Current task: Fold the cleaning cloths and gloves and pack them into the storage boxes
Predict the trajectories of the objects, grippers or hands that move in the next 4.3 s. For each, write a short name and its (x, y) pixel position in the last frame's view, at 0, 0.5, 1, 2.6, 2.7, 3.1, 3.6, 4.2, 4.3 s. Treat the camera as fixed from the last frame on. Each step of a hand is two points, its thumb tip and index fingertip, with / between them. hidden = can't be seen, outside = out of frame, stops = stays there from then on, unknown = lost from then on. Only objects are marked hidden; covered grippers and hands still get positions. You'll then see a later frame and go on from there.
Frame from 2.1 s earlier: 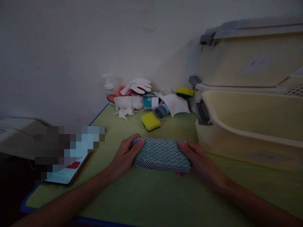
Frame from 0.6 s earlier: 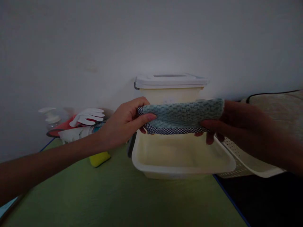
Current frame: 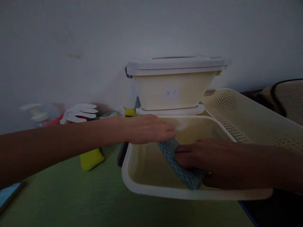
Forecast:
folded blue-green cleaning cloth: (179, 161) (162, 162) (157, 160) (153, 151) stops
yellow and green sponge: (92, 159) (92, 159) (92, 159) (92, 159) (92, 159) (92, 159) (93, 147) (98, 148) (98, 148)
left hand: (161, 133)/(164, 143) (161, 139)/(156, 147) (161, 142)/(162, 148) (143, 126)/(158, 132) (124, 118)/(139, 120) (69, 156)/(82, 147) (79, 158)/(84, 152) (79, 160)/(85, 148) (77, 159)/(82, 147)
right hand: (198, 170)/(185, 177) (172, 182)/(164, 177) (169, 182)/(161, 183) unknown

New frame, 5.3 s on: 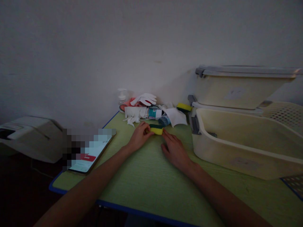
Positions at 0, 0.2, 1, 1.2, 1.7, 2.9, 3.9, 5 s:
yellow and green sponge: (156, 129) (148, 123) (145, 124) (147, 126) (152, 133) (153, 131) (148, 126) (148, 123)
left hand: (153, 132)/(149, 132) (142, 128)/(145, 127) (176, 118)/(173, 107) (168, 119)/(166, 111) (153, 138)/(152, 124) (152, 130)/(148, 124) (146, 131)/(144, 124) (183, 110)/(187, 105)
right hand: (163, 144)/(160, 133) (162, 144)/(158, 136) (161, 145)/(159, 139) (161, 145)/(159, 138) (161, 144)/(158, 139) (161, 148)/(156, 131) (160, 149)/(155, 146) (160, 150)/(152, 144)

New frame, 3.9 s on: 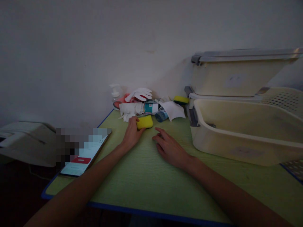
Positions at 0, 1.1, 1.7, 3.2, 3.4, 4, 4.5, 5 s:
yellow and green sponge: (181, 100) (184, 100) (164, 107) (157, 127) (158, 126) (153, 130) (157, 128) (156, 130)
left hand: (143, 128)/(140, 120) (180, 103)/(184, 97) (158, 118)/(160, 113) (152, 129)/(146, 120) (152, 130)/(147, 122) (156, 131)/(158, 130) (153, 126)/(156, 127) (152, 126)/(150, 123)
right hand: (158, 144)/(154, 142) (159, 145)/(150, 141) (170, 121)/(164, 121) (159, 135)/(164, 123) (159, 135)/(167, 128) (156, 140)/(162, 135) (162, 134)/(169, 131) (161, 136)/(165, 132)

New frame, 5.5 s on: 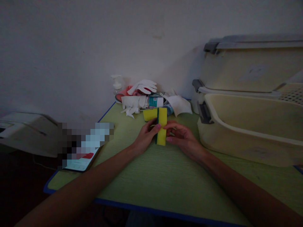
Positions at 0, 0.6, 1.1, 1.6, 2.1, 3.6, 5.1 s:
yellow and green sponge: (161, 126) (160, 125) (161, 127) (162, 129) (164, 130) (165, 131) (166, 129)
left hand: (162, 124)/(161, 120) (153, 118)/(162, 121) (158, 119)/(166, 120) (159, 123)/(153, 109) (165, 149)/(160, 110) (168, 152)/(159, 116) (168, 146)/(157, 118)
right hand: (166, 140)/(165, 129) (167, 130)/(169, 129) (168, 126)/(172, 125) (167, 129)/(170, 111) (169, 128)/(171, 113) (169, 150)/(169, 115) (167, 151)/(167, 114)

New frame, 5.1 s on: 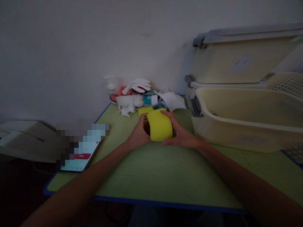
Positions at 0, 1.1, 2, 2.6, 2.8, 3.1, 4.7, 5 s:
yellow and green sponge: (160, 125) (160, 124) (156, 126) (160, 126) (158, 126) (153, 119) (253, 132) (260, 129)
left hand: (163, 141)/(151, 115) (162, 142)/(151, 110) (158, 131)/(149, 118) (156, 135)/(154, 115) (151, 133)/(152, 118) (148, 125)/(146, 112) (246, 116)/(252, 127) (242, 127)/(247, 139)
right hand: (161, 145)/(160, 111) (161, 135)/(159, 115) (164, 126)/(167, 116) (168, 120)/(172, 116) (168, 120)/(170, 116) (175, 113)/(170, 118) (166, 121)/(164, 126) (162, 126)/(164, 136)

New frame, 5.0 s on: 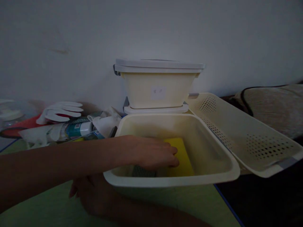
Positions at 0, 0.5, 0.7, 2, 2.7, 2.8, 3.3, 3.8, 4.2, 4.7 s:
yellow and green sponge: (179, 158) (183, 157) (183, 156) (172, 147) stops
white wipe cloth: (105, 124) (105, 124) (105, 124) (105, 124) (105, 124) (105, 124) (105, 124) (108, 125) (111, 120) (109, 121)
left hand: (162, 159)/(167, 175) (160, 163)/(174, 179) (167, 166)/(174, 175) (77, 155)/(78, 153) (74, 155)/(76, 153) (73, 154)/(76, 153) (73, 154)/(74, 152) (73, 153)/(73, 151) (74, 152)/(74, 151) (75, 153)/(71, 151)

